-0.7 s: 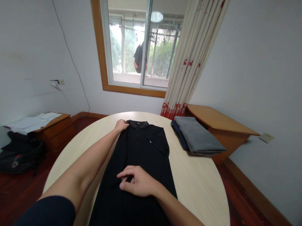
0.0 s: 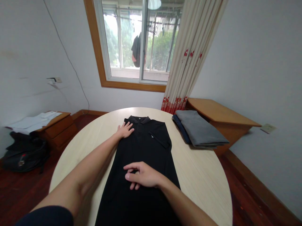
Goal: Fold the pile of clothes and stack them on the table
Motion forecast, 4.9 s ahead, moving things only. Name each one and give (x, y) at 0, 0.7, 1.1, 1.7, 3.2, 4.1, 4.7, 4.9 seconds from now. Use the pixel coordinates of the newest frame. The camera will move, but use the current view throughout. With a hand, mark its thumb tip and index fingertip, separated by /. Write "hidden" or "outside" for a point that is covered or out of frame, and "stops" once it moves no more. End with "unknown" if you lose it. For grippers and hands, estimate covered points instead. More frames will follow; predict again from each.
black polo shirt: (142, 157) (143, 149) (140, 169) stops
left hand: (134, 129)/(132, 125) (136, 120)/(134, 116) (135, 129)/(133, 124) (127, 221)/(129, 181) (134, 131)/(132, 126) (131, 135)/(127, 129) (139, 150)/(139, 143) (139, 154)/(139, 145)
right hand: (121, 179)/(120, 170) (151, 152)/(151, 147) (150, 155)/(150, 149) (153, 152)/(152, 148) (154, 152)/(152, 148) (154, 159)/(151, 151) (154, 159)/(151, 150) (154, 166)/(151, 155)

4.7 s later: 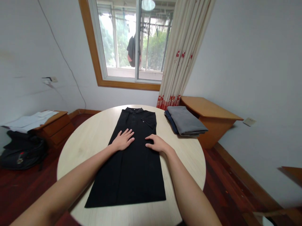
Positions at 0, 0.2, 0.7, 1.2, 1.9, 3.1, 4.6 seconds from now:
black polo shirt: (134, 153) (134, 153) (133, 149) (135, 145) (133, 142) hidden (127, 155)
left hand: (134, 139)/(134, 133) (134, 142)/(134, 136) (150, 166)/(155, 158) (151, 175)/(156, 171) (137, 174)/(151, 173) (126, 134)/(128, 133) (105, 171)/(118, 172)
right hand: (146, 145)/(145, 139) (146, 150)/(144, 142) (156, 127)/(156, 126) (153, 116)/(152, 119) (140, 116)/(141, 117) unknown

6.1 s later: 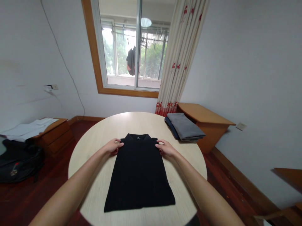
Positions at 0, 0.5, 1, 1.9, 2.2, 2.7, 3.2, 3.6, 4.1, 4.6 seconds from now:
black polo shirt: (140, 170) (140, 164) (140, 165) (141, 147) (141, 147) (141, 149) stops
left hand: (127, 144)/(124, 144) (126, 133)/(124, 131) (122, 147)/(120, 144) (141, 161)/(141, 152) (131, 142)/(129, 137) (127, 130)/(126, 128) (131, 128)/(132, 130) (134, 134)/(132, 129) (129, 127)/(129, 126) (133, 130)/(132, 127)
right hand: (154, 145)/(156, 143) (155, 135)/(155, 132) (156, 149)/(156, 142) (142, 154)/(143, 146) (149, 141)/(151, 136) (155, 133)/(154, 131) stops

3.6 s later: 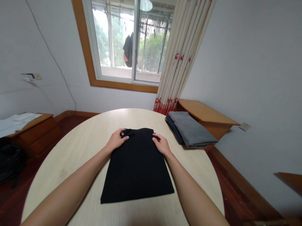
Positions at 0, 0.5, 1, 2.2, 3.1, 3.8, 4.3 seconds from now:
left hand: (128, 137)/(126, 130) (121, 129)/(122, 127) (127, 133)/(126, 128) (121, 131)/(122, 129) (122, 130)/(118, 126) (121, 137)/(119, 125) (133, 140)/(132, 134)
right hand: (153, 138)/(152, 134) (153, 139)/(151, 135) (153, 139)/(152, 135) (151, 138)/(150, 134) (153, 138)/(153, 132) (154, 139)/(153, 131) (146, 142)/(145, 135)

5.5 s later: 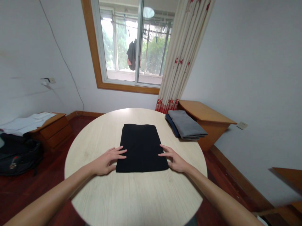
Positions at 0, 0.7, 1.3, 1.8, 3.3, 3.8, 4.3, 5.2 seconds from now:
black polo shirt: (141, 148) (140, 137) (141, 144) (140, 146) (140, 162) (167, 134) (183, 118) (186, 120)
left hand: (117, 164)/(126, 158) (126, 128)/(125, 129) (123, 150)/(122, 139) (138, 145)/(137, 138) (125, 135)/(123, 133) (130, 139)/(130, 140) (131, 140)/(131, 143) (138, 145)/(137, 139)
right hand: (165, 161)/(159, 156) (159, 129)/(158, 130) (159, 147)/(159, 137) (144, 141)/(145, 134) (144, 145)/(142, 140) unknown

